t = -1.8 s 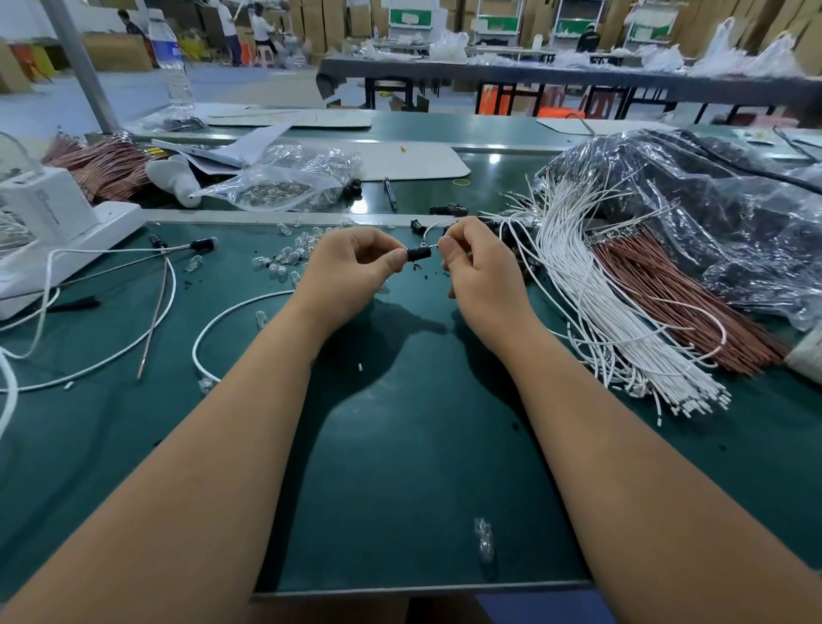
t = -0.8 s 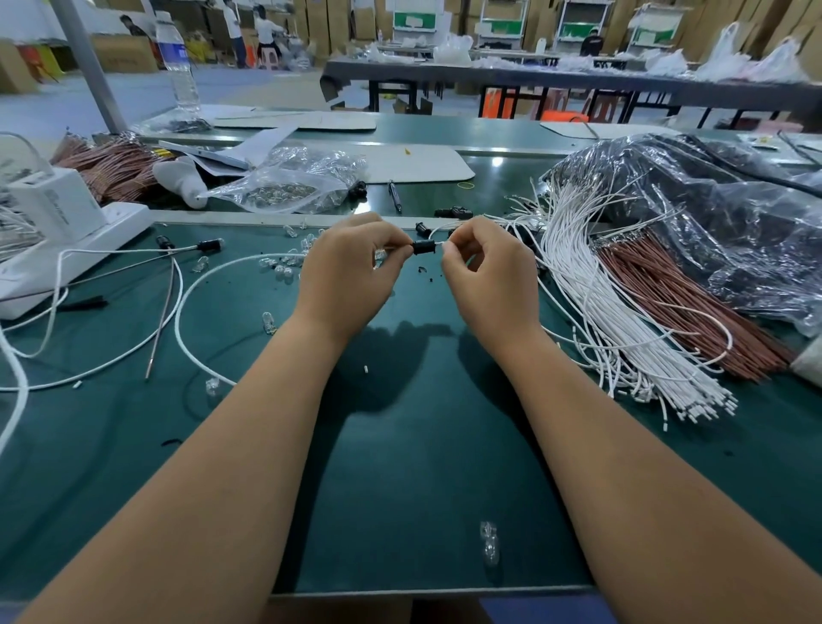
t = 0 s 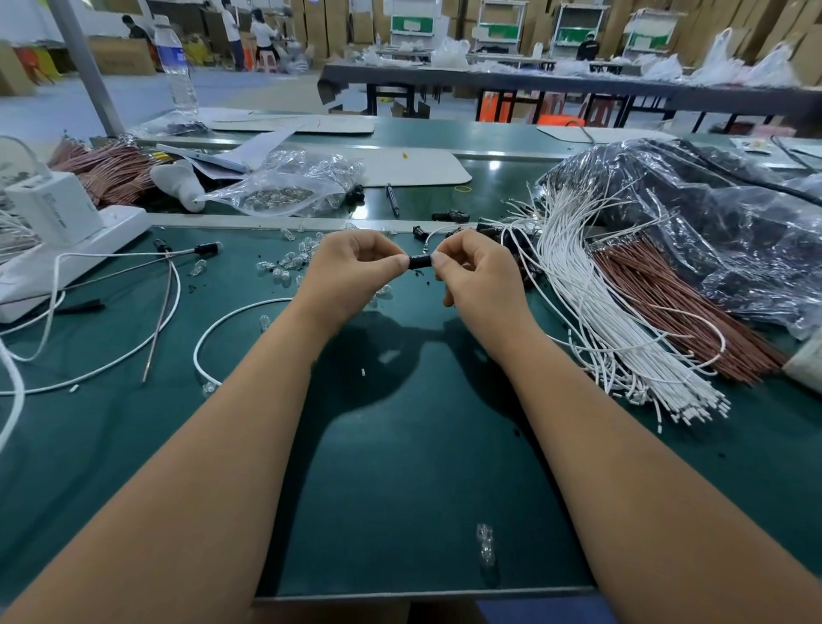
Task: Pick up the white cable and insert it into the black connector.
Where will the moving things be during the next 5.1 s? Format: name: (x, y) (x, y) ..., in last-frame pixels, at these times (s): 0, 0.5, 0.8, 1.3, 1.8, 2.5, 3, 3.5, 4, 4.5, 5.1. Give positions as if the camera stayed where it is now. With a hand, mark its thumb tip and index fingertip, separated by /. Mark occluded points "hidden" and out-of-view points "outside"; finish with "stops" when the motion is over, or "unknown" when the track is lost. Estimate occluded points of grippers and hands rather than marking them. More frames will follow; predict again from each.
black connector: (420, 261) (434, 288) (437, 295) (439, 298) (440, 293) (380, 216) (409, 230) (417, 245) (405, 256) stops
brown wire: hidden hidden hidden (618, 259) (599, 225) (519, 193) (505, 222) (497, 229) (517, 230) (513, 227) (496, 242)
left hand: (405, 259)/(406, 264) (424, 284)/(420, 290) (426, 288)/(423, 297) (429, 289)/(423, 299) (431, 285)/(425, 297) (365, 215)/(370, 230) (392, 227)/(391, 238) (399, 241)/(400, 251) (393, 250)/(395, 255) (396, 250)/(397, 256) (409, 263)/(406, 261)
right hand: (437, 253)/(436, 262) (496, 237)/(483, 236) (615, 265)/(613, 245) (618, 290)/(622, 287) (628, 238)/(623, 228) (541, 197)/(543, 187) (471, 221)/(472, 212) (454, 237)/(447, 239) (494, 230)/(486, 227) (472, 232)/(464, 232) (416, 258)/(412, 254)

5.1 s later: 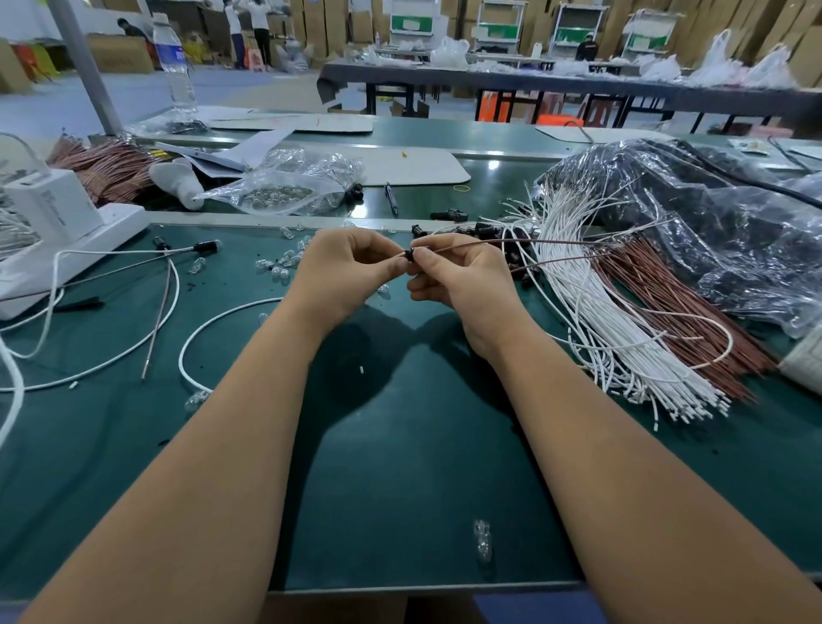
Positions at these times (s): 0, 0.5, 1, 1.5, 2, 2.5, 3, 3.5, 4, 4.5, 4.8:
black connector: (410, 255) (435, 243) (408, 260) (412, 257) (416, 257) (417, 257) (413, 252) (417, 259) (415, 255) (417, 264) (418, 262)
white cable: (193, 333) (184, 301) (273, 251) (271, 255) stops
brown wire: (495, 241) (445, 245) (362, 274) (331, 285) (329, 288) (327, 294) (328, 289) (332, 293) (327, 295) stops
left hand: (408, 261)/(406, 259) (344, 266)/(337, 270) (402, 263)/(404, 257) (401, 262)/(408, 266) (406, 267)/(401, 282) (407, 265)/(405, 274) (397, 259)/(403, 274) (406, 268)/(406, 279) (403, 260)/(400, 280) (400, 276)/(412, 289) (405, 272)/(413, 282)
right hand: (415, 256)/(411, 252) (435, 243)/(435, 243) (412, 261)/(410, 256) (413, 261)/(409, 254) (436, 249)/(430, 254) (432, 251)/(433, 258) (444, 243)/(435, 254) (441, 252)/(436, 255) (435, 255)/(426, 259) (427, 256)/(423, 264) (426, 254)/(422, 252)

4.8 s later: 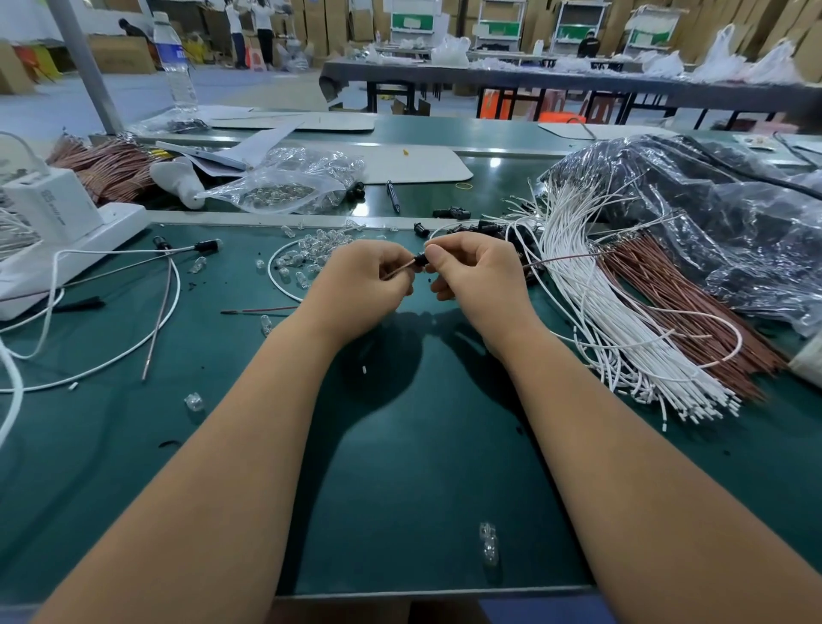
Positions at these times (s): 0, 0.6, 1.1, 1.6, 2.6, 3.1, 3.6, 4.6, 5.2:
black connector: (421, 260) (416, 260) (352, 212) (387, 233) (415, 262) (420, 266) (423, 263) (428, 272) (433, 271)
white cable: (272, 257) (275, 253) (253, 251) (255, 251) (267, 252) (269, 252) (272, 252) (272, 257) (279, 258)
brown wire: (325, 299) (325, 299) (286, 305) (299, 305) (321, 299) (324, 304) (327, 302) (328, 306) (340, 308)
small clear bulb: hidden hidden (374, 287) (406, 287) (433, 253) (436, 257) (439, 255) (442, 267) (444, 262)
left hand: (408, 271)/(416, 281) (415, 265)/(411, 276) (349, 224)/(358, 240) (380, 243)/(385, 261) (400, 269)/(409, 284) (411, 276)/(412, 287) (414, 271)/(416, 285) (417, 281)/(413, 299) (429, 283)/(421, 299)
right hand: (429, 252)/(425, 250) (424, 248)/(425, 254) (391, 294)/(373, 282) (410, 292)/(399, 284) (436, 256)/(435, 240) (436, 252)/(438, 239) (442, 252)/(439, 254) (442, 263)/(448, 268) (439, 255)/(449, 264)

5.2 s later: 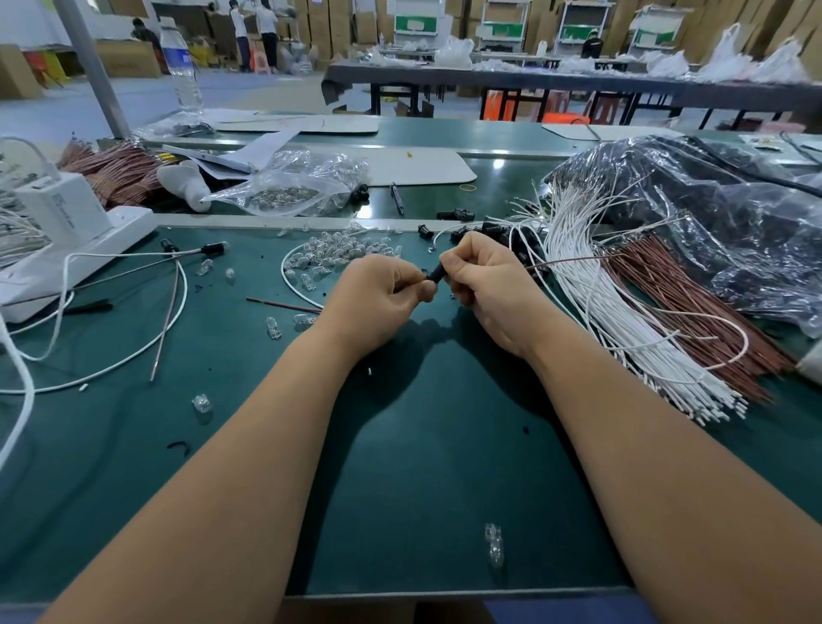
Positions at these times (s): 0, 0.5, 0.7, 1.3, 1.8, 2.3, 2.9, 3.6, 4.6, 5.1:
black connector: (437, 273) (437, 252) (432, 259) (494, 227) (417, 154) (215, 239) stops
white cable: (284, 261) (286, 262) (286, 263) (291, 260) (224, 185) (54, 336) (114, 333) stops
brown wire: (344, 310) (346, 307) (347, 309) (383, 253) (287, 146) (118, 335) (130, 326) stops
small clear bulb: (447, 264) (471, 249) (481, 243) (511, 226) (428, 157) (221, 231) hidden hidden hidden hidden
clear plastic cap: (495, 543) (495, 543) (495, 543) (495, 543) (495, 543) (495, 543) (549, 578) hidden (409, 293) (409, 293)
white cable: hidden hidden hidden hidden hidden hidden hidden (537, 258) (447, 279) (413, 228)
left hand: (433, 285)/(424, 301) (430, 266)/(422, 289) (425, 263)/(436, 276) (392, 244)/(387, 264) (317, 130)/(326, 154) (148, 290)/(175, 287) (539, 581)/(557, 540) (427, 278)/(442, 282) (378, 224)/(397, 219) (283, 224)/(300, 208)
right hand: (442, 257)/(452, 267) (425, 256)/(442, 248) (433, 249)/(450, 253) (519, 220)/(522, 223) (348, 300)/(340, 284) (354, 307)/(351, 302) (442, 250)/(430, 262) (503, 272)/(498, 279) (455, 286)/(438, 273) (501, 204)/(499, 236)

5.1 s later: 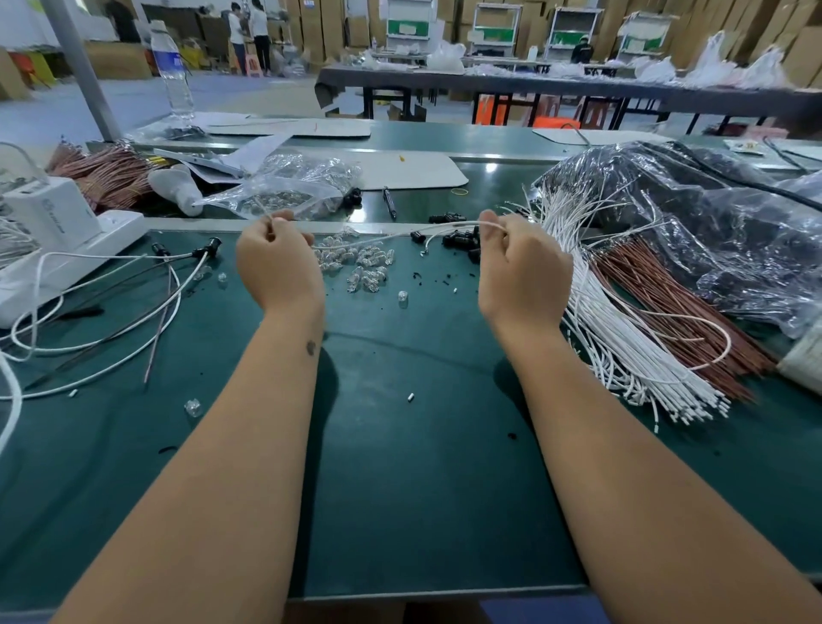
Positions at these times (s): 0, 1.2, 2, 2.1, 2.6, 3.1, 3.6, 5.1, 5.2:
white cable: (405, 233) (338, 360) (354, 368) (354, 367) (354, 366) (405, 366) (403, 371) (394, 387) (390, 383)
black connector: hidden (410, 235) (407, 248) (409, 246) (414, 244) (391, 233) (408, 246) (419, 261) (419, 257)
left hand: (274, 229)/(292, 213) (396, 235)/(406, 206) (404, 251)/(410, 247) (396, 246)/(404, 240) (405, 246)/(416, 242) (393, 250)/(387, 229) (407, 259)/(403, 229) (420, 246)/(406, 261) (415, 239)/(408, 261)
right hand: (491, 210)/(490, 241) (466, 245)/(471, 237) (434, 252)/(422, 243) (429, 257)/(426, 240) (429, 239)/(425, 231) (464, 237)/(458, 240) (439, 243)/(434, 248) (415, 268)/(413, 256) (421, 266)/(417, 255)

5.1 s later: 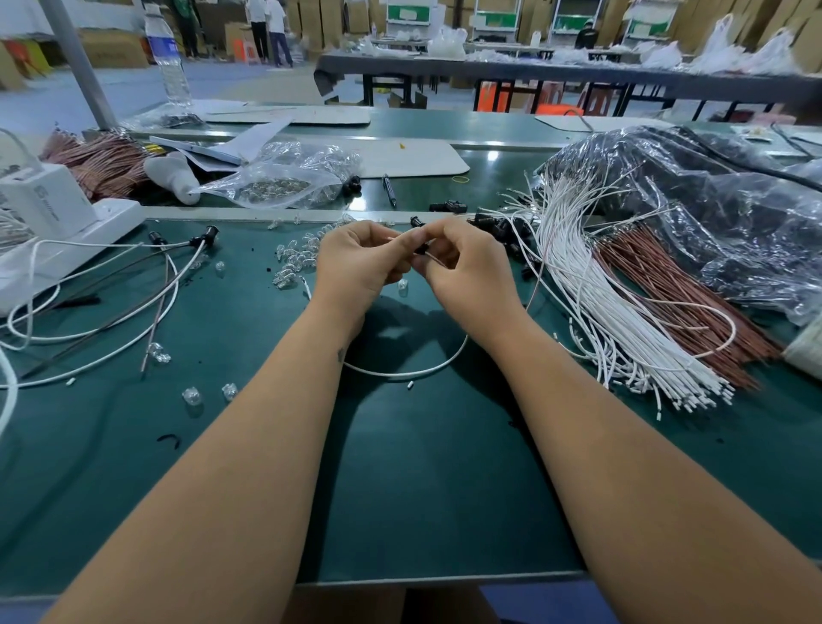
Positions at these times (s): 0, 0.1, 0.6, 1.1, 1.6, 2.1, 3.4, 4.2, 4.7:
white cable: (396, 376) (391, 372) (352, 330) (322, 236) (305, 263) (271, 295) (240, 319) (237, 317) (228, 327)
black connector: (420, 248) (421, 245) (443, 242) (456, 241) (445, 251) (429, 257) (407, 250) (419, 251) (422, 247)
left hand: (421, 233)/(407, 249) (416, 226)/(409, 248) (379, 225)/(379, 212) (341, 229)/(345, 224) (343, 245)/(359, 239) (373, 245)/(388, 240) (390, 241)/(397, 246) (404, 253)/(408, 251) (411, 244)/(413, 248)
right hand: (416, 256)/(415, 243) (422, 254)/(418, 243) (446, 245)/(440, 245) (460, 243)/(453, 240) (450, 250)/(446, 246) (434, 256)/(429, 254) (436, 246)/(432, 246) (442, 240)/(439, 257) (442, 240)/(439, 253)

